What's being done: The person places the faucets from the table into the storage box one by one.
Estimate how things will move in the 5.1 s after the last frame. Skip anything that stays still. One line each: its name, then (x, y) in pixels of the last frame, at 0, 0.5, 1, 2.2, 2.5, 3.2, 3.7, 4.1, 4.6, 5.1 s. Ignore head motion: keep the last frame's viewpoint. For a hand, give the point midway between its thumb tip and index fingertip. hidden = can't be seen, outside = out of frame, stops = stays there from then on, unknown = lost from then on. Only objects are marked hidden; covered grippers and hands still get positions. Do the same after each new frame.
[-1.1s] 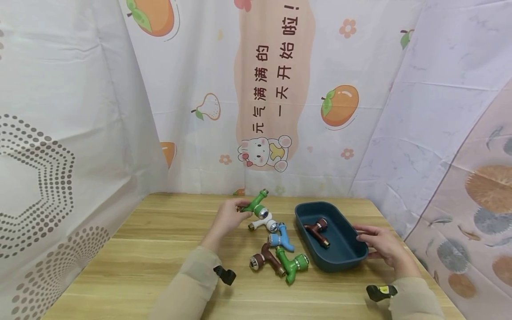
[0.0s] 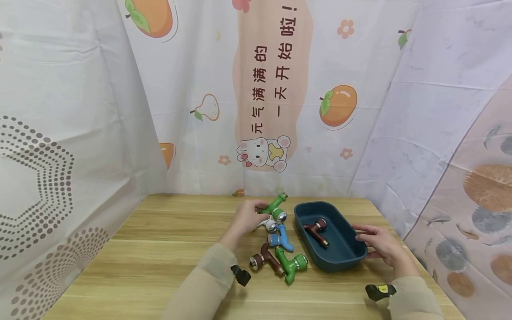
green plastic faucet: (274, 208) (284, 211) (298, 215) (322, 226) (323, 228) (325, 247) stops
left hand: (269, 212) (279, 215) (293, 218) (317, 227) (319, 229) (323, 234) (323, 234) (321, 233) (310, 224) (299, 219)

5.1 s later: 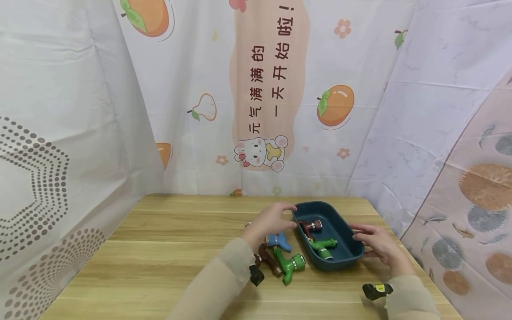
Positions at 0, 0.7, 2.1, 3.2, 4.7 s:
left hand: (297, 219) (283, 216) (263, 227) (258, 239) (256, 260)

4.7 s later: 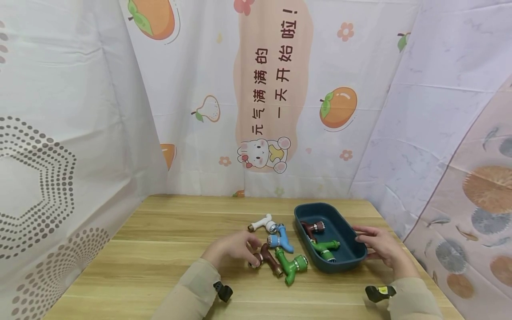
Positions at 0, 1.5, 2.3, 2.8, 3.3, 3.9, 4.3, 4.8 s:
brown plastic faucet: (267, 257) (266, 256) (265, 251) (263, 244) (263, 234) (261, 228) (263, 226) (268, 223)
left hand: (259, 260) (254, 262) (254, 258) (253, 252) (252, 243) (251, 236) (253, 235) (260, 232)

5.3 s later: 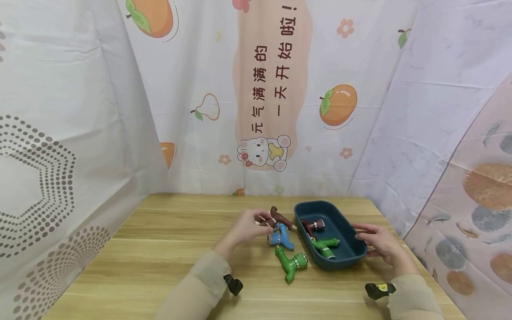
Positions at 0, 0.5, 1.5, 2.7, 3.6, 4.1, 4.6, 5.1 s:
brown plastic faucet: (277, 218) (288, 215) (298, 212) (313, 215) (332, 228) (337, 241) stops
left hand: (272, 227) (283, 224) (292, 218) (309, 221) (329, 236) stops

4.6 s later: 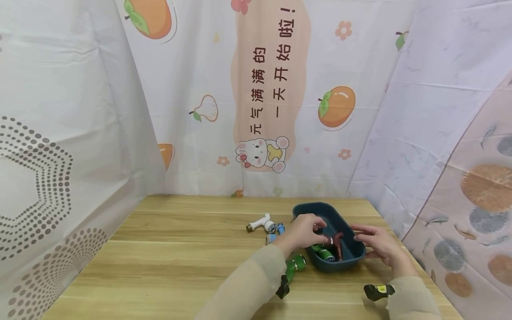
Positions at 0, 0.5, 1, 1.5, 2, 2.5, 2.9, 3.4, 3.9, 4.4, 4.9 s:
left hand: (328, 237) (327, 236) (325, 232) (313, 222) (300, 215) (287, 210) (279, 207) (271, 206) (264, 207) (260, 213) (257, 216)

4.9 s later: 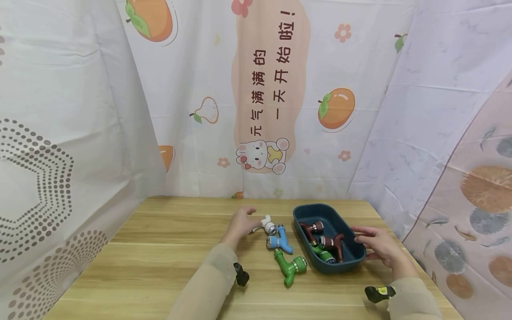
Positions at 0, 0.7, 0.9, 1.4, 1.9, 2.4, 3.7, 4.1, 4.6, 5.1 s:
white plastic faucet: (265, 223) (265, 223) (265, 223) (265, 223) (265, 223) (265, 224) (264, 218) (266, 211) (267, 205) (271, 200)
left hand: (257, 217) (255, 224) (255, 225) (255, 228) (256, 231) (255, 231) (254, 226) (255, 218) (257, 212) (260, 208)

